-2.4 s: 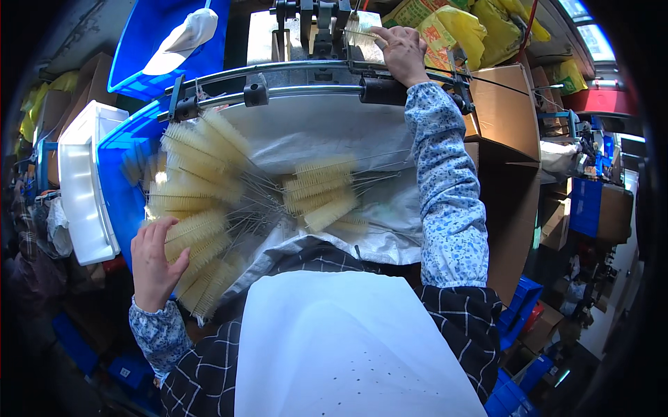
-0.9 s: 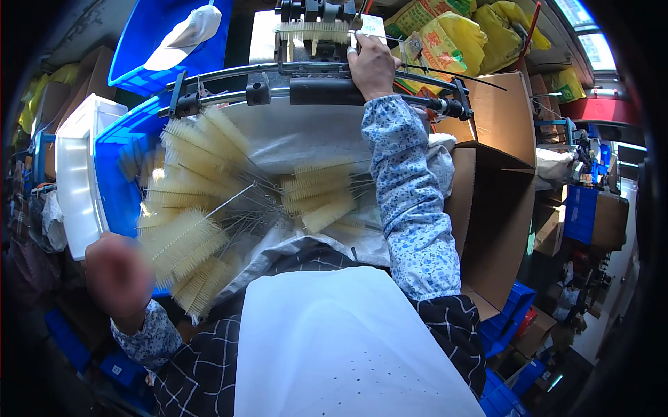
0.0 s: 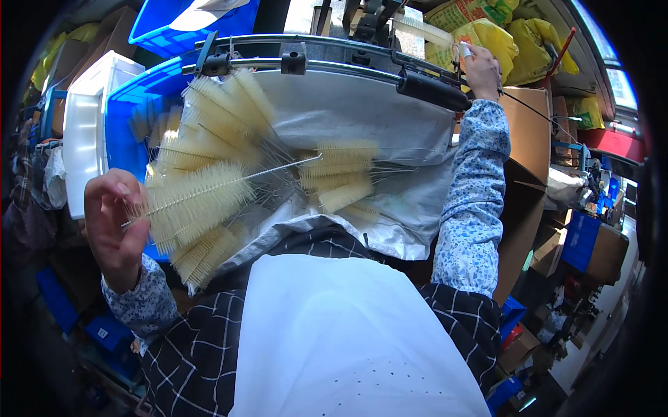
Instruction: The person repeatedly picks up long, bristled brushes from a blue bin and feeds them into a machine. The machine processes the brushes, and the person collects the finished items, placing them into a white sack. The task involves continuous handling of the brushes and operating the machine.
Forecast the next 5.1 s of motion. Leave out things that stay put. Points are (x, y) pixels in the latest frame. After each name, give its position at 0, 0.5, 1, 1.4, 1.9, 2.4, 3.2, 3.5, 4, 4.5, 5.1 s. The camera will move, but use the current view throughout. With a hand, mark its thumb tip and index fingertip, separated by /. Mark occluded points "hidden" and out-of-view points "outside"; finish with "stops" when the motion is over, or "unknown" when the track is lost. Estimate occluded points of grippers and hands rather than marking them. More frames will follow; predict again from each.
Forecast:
cream bottle brush with wire handle: (426, 31) (370, 133) (350, 149) (350, 149) (350, 149) (350, 149) (350, 149) (350, 149) (350, 149) (350, 149) hidden
cream bottle brush with wire handle: (198, 201) (254, 192) (401, 45) (411, 35) (409, 25) (413, 27) (351, 8) (357, 11) (422, 29) (364, 135) (355, 149)
cream bottle brush with wire handle: hidden hidden (217, 218) (217, 218) (212, 227) (166, 227) (194, 233) (201, 231) (189, 191) (271, 173) (415, 37)
sliding machine carriage with black grip: (432, 89) (428, 88) (428, 88) (428, 88) (428, 88) (422, 85) (351, 67) (360, 70) (431, 86) stops
left hand: (145, 224)/(122, 184) (200, 205)/(195, 162) (202, 239)/(186, 195) (203, 257)/(199, 219) (196, 249)/(187, 227) (113, 259)/(94, 226) (135, 259)/(119, 217) (138, 257)/(124, 215) (134, 214)/(121, 176) (224, 183)/(216, 145) (187, 219)/(181, 186)
right hand: (463, 52)/(463, 44) (443, 134)/(437, 108) (412, 68)/(407, 52) (423, 43)/(420, 33) (417, 34)/(416, 20) (442, 54)/(452, 40) (394, 35)/(401, 24) (395, 37)/(404, 25) (464, 52)/(467, 46) (436, 139)/(428, 98) (436, 50)/(435, 41)

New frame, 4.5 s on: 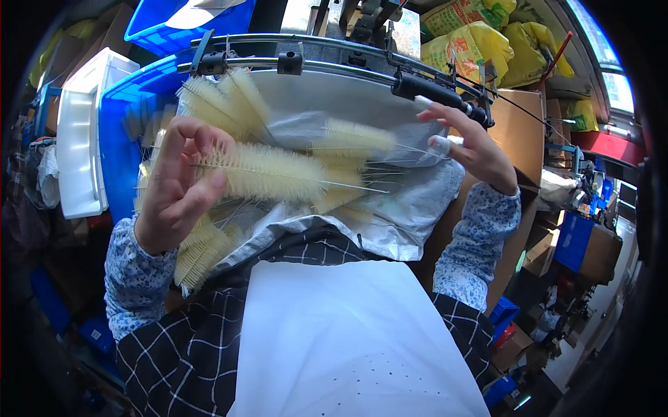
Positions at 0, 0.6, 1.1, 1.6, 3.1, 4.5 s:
cream bottle brush with wire handle: (359, 138) (348, 150) stops
cream bottle brush with wire handle: (266, 173) (414, 42) (411, 37) (420, 37) (382, 20) (349, 139)
cream bottle brush with wire handle: hidden (196, 197) (188, 203) (173, 189) (180, 189) (413, 37)
sliding machine carriage with black grip: (428, 91) (428, 91) (428, 91) (427, 93) (387, 79) (425, 91)
left hand: (220, 182)/(213, 144) (183, 216)/(178, 183) (161, 223)/(158, 200) (141, 219)/(128, 189) (145, 223)/(126, 189) (199, 156)/(201, 121)
right hand: (430, 144)/(424, 102) (434, 55)/(433, 46) (426, 48)/(426, 38) (443, 56)/(457, 41) (415, 46)/(422, 35) (429, 50)/(430, 42)

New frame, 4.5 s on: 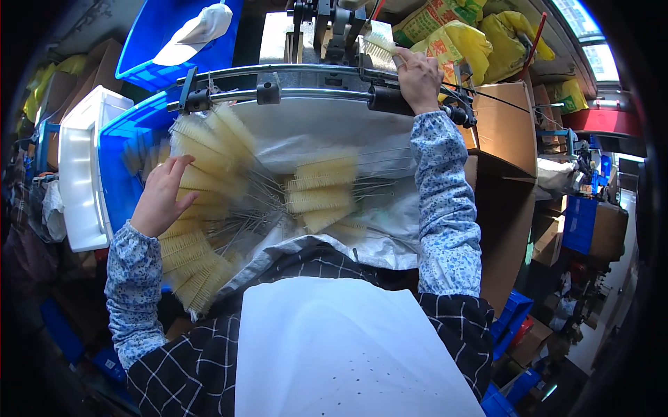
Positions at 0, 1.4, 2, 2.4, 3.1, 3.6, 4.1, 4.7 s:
cream bottle brush with wire handle: (381, 48) (389, 45) (360, 38) (324, 34) (368, 39) (395, 43) (371, 77) (333, 134)
cream bottle brush with wire handle: (198, 180) (175, 209) (174, 211) (184, 210) (185, 212) (197, 186) (307, 140) (378, 46)
sliding machine carriage with black grip: (400, 100) (399, 101) (370, 96) (333, 92) (379, 97) (407, 100) (400, 101) (400, 101)
left hand: (192, 192)/(190, 159) (135, 230)/(122, 213) (131, 234)/(115, 217) (138, 233)/(120, 214) (139, 235)/(123, 219) (144, 200)/(138, 170) (261, 153)/(259, 127) (175, 204)/(173, 174)
right hand: (398, 59)/(398, 51) (415, 68)/(427, 53) (390, 62)/(398, 48) (363, 54)/(369, 46) (399, 63)/(406, 51) (438, 59)/(438, 53) (364, 141)/(355, 121) (387, 58)/(389, 47)

